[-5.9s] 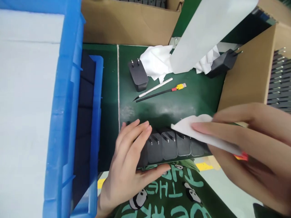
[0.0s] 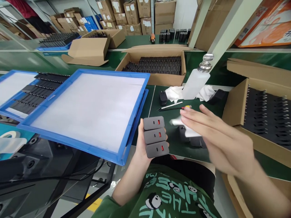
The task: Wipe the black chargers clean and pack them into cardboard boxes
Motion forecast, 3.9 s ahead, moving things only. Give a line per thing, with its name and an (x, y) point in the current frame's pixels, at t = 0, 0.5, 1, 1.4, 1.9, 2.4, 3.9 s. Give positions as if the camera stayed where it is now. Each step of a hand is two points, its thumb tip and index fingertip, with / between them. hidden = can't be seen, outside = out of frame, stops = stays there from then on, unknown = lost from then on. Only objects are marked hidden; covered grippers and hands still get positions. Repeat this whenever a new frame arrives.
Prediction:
white wiping cloth: (186, 127) (164, 111) (169, 119) (169, 119) hidden hidden hidden
bunch of three black chargers: (156, 137) (152, 136) (256, 120) hidden outside outside outside
left hand: (143, 117)/(160, 124) (140, 118)/(156, 123) (249, 132)/(231, 113) unknown
right hand: (192, 137)/(172, 127) (179, 117)/(164, 112) (257, 146)/(237, 110) unknown

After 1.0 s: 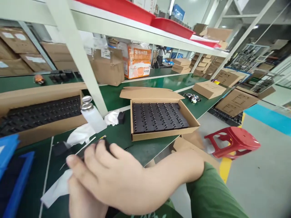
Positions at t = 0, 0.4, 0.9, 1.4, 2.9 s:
bunch of three black chargers: (101, 147) (183, 113) (186, 107) (202, 116) (191, 114)
left hand: (97, 161)/(97, 146) (188, 104)/(180, 105) (188, 100)/(185, 102) (188, 110)/(185, 109) (190, 113)/(190, 112)
right hand: (89, 177)/(69, 158) (184, 125)/(182, 100) (188, 112)/(191, 105) (205, 116)/(209, 111) (194, 118)/(194, 116)

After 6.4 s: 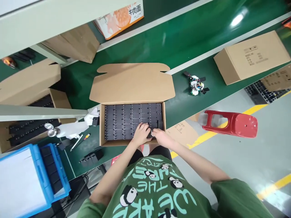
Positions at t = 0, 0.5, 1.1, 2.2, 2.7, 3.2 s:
white wiping cloth: (152, 133) (155, 128) (92, 152) (79, 142) stops
left hand: (152, 135)/(151, 129) (152, 135)/(152, 128) (86, 168)/(84, 167) (93, 100)/(90, 98) (92, 111)/(90, 108) (91, 109)/(89, 107)
right hand: (151, 142)/(150, 138) (151, 133)/(151, 128) (80, 156)/(85, 151) (162, 39)/(168, 18) (187, 101)/(212, 72) (168, 111)/(170, 108)

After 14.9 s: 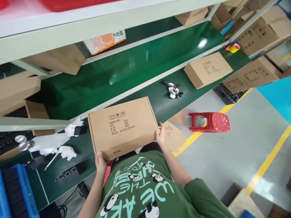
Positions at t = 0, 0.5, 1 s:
cardboard box of chargers with flap lid: (124, 128) (130, 132) (120, 118)
left hand: (103, 149)/(101, 148) (93, 156)/(94, 159) unknown
right hand: (155, 129)/(157, 125) (161, 121)/(163, 120) (151, 91)/(155, 93)

